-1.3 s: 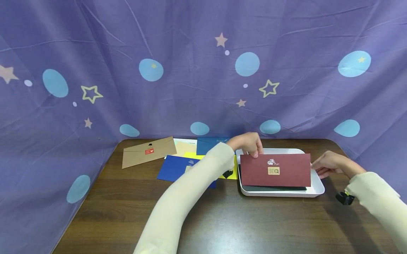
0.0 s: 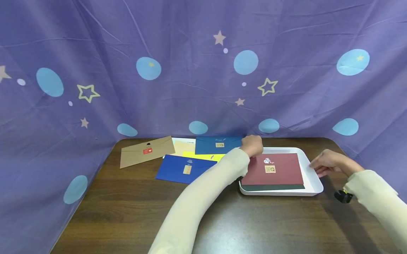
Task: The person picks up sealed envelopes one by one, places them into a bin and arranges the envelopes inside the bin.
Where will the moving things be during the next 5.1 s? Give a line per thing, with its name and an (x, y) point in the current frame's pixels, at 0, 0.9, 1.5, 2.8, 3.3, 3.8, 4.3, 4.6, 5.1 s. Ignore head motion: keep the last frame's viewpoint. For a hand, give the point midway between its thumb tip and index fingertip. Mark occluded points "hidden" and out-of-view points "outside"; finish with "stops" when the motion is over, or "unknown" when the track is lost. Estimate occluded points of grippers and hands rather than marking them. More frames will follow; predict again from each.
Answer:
left hand: (252, 151) (255, 151) (254, 152) (254, 154) (253, 154) (252, 153) (242, 147) (233, 145) (215, 146)

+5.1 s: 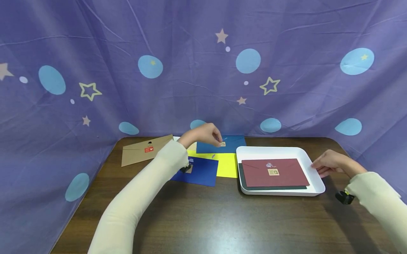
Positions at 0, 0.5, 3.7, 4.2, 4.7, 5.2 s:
left hand: (216, 145) (198, 151) (183, 158) stops

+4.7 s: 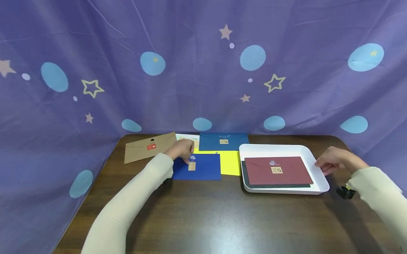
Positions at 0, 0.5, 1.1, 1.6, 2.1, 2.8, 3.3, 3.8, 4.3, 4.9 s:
royal blue envelope: (193, 167) (195, 166) (197, 162) (196, 162) (196, 162) (197, 158) (205, 151) (217, 142) (234, 135) (257, 132)
left hand: (186, 156) (186, 157) (186, 154) (184, 151) (183, 151) (184, 146) (189, 140) (197, 133) (213, 128) (234, 126)

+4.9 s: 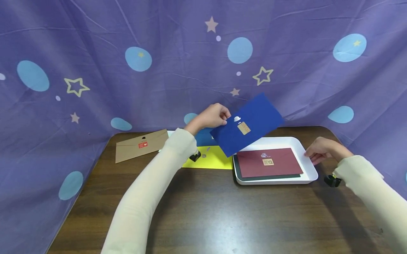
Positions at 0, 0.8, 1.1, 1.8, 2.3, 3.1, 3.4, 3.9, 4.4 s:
royal blue envelope: (247, 126) (266, 136) (268, 142) (272, 150) (270, 154) (269, 156) (267, 154) (266, 157) (266, 160)
left hand: (224, 121) (242, 128) (245, 131) (253, 138) (255, 139) (255, 141) (251, 140) (251, 140) (251, 143)

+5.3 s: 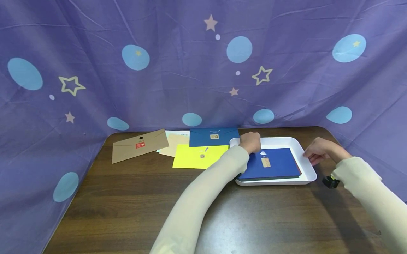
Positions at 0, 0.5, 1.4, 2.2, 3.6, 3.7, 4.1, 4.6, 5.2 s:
left hand: (252, 147) (251, 149) (252, 147) (226, 128) (189, 130) (188, 130) (188, 133) stops

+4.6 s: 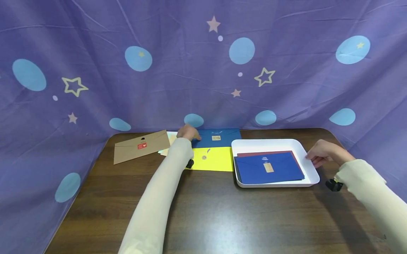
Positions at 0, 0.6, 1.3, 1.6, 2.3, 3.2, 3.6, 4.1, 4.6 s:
teal blue envelope: (216, 138) (216, 138) (216, 138) (214, 139) (211, 138) (212, 135) (211, 130) (213, 125) (216, 118)
left hand: (191, 136) (190, 137) (190, 137) (189, 136) (184, 138) (183, 133) (180, 132) (179, 130) (180, 125)

